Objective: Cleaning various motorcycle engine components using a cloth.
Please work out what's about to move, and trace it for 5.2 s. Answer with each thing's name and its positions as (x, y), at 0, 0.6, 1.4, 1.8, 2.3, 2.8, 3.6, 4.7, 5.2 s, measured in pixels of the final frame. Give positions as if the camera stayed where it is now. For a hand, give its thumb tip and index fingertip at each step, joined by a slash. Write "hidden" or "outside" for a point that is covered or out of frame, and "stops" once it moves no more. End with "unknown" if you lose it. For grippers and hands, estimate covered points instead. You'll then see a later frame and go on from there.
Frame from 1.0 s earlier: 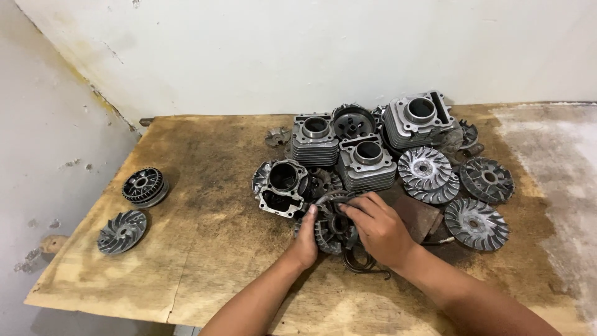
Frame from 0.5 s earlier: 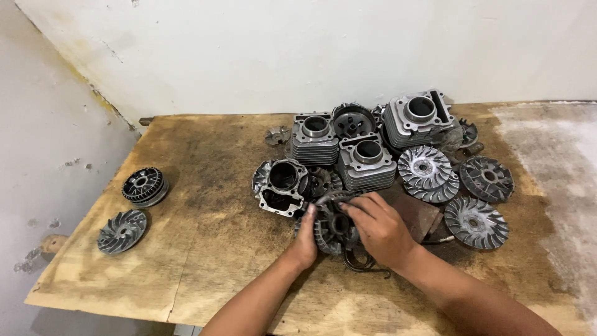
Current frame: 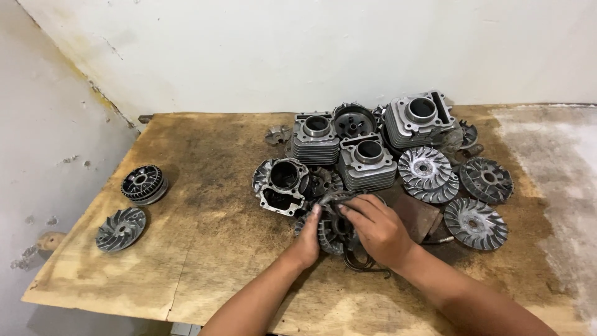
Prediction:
left hand: (330, 198)/(347, 198) (324, 202)/(339, 199) (316, 200)/(335, 199) (316, 201)/(336, 200) (315, 203)/(337, 205) (318, 201)/(337, 199) (321, 203)/(341, 203) (322, 200)/(341, 198) (334, 202)/(346, 203)
right hand: (347, 207)/(339, 206) (350, 209)/(339, 207) (350, 211)/(337, 207) (352, 211)/(339, 208) (348, 214)/(335, 210) (354, 215)/(341, 209) (349, 216)/(340, 211) (358, 213)/(348, 210) (354, 213)/(346, 212)

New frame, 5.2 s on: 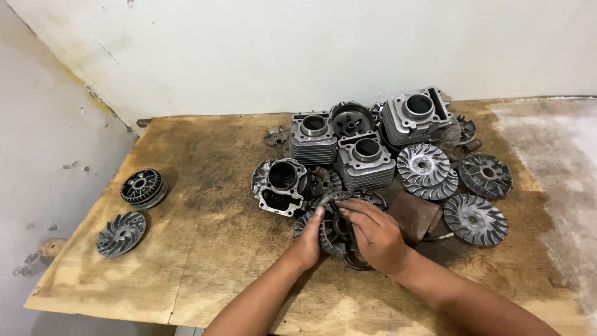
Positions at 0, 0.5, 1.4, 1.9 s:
round ribbed metal variator pulley: (340, 224) (337, 222) (328, 216) (326, 218)
small dark cleaning cloth: (342, 202) (346, 202) (370, 194) (376, 194)
left hand: (331, 202)/(344, 202) (326, 201)/(342, 200) (295, 191)/(331, 187) (291, 191)/(332, 191)
right hand: (351, 212)/(343, 211) (356, 212)/(347, 211) (366, 195)/(368, 196) (369, 196)/(375, 199)

